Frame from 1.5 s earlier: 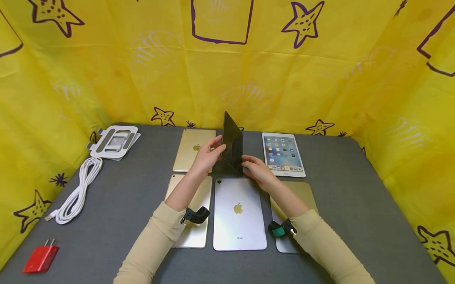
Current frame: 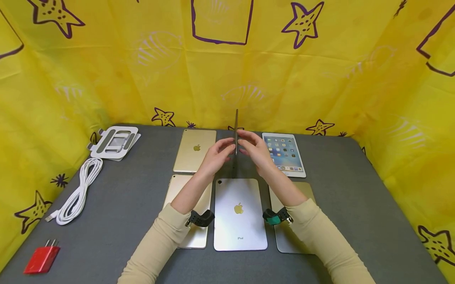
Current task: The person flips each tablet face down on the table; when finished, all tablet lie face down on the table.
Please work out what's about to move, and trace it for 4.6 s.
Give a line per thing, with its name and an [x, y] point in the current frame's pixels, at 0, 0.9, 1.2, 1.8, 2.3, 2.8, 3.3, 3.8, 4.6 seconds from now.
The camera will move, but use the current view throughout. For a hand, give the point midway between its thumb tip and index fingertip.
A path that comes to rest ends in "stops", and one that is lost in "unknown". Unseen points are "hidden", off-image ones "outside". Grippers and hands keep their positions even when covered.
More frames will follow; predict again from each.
dark gray tablet: [236, 140] [245, 144] [245, 147] [239, 150] stops
left hand: [231, 143] [235, 163] [232, 164] [226, 162] [227, 162] [228, 158] [245, 157] [267, 163] [270, 161]
right hand: [236, 135] [254, 138] [259, 143] [256, 152] [255, 155] [254, 156] [269, 155] [296, 159] [301, 165]

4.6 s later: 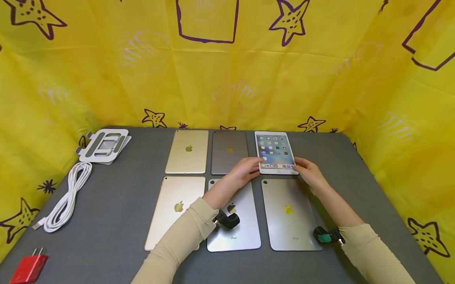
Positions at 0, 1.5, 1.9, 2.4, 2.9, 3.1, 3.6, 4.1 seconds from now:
gold tablet with white front and lit screen: [275, 151] [265, 140] [266, 141] [267, 140] [271, 139] [274, 140] [280, 144] [277, 148]
left hand: [262, 160] [267, 143] [266, 143] [269, 145] [271, 157] [271, 163] [270, 167] [267, 168]
right hand: [293, 162] [268, 145] [270, 135] [270, 137] [278, 138] [283, 138] [296, 143] [298, 155]

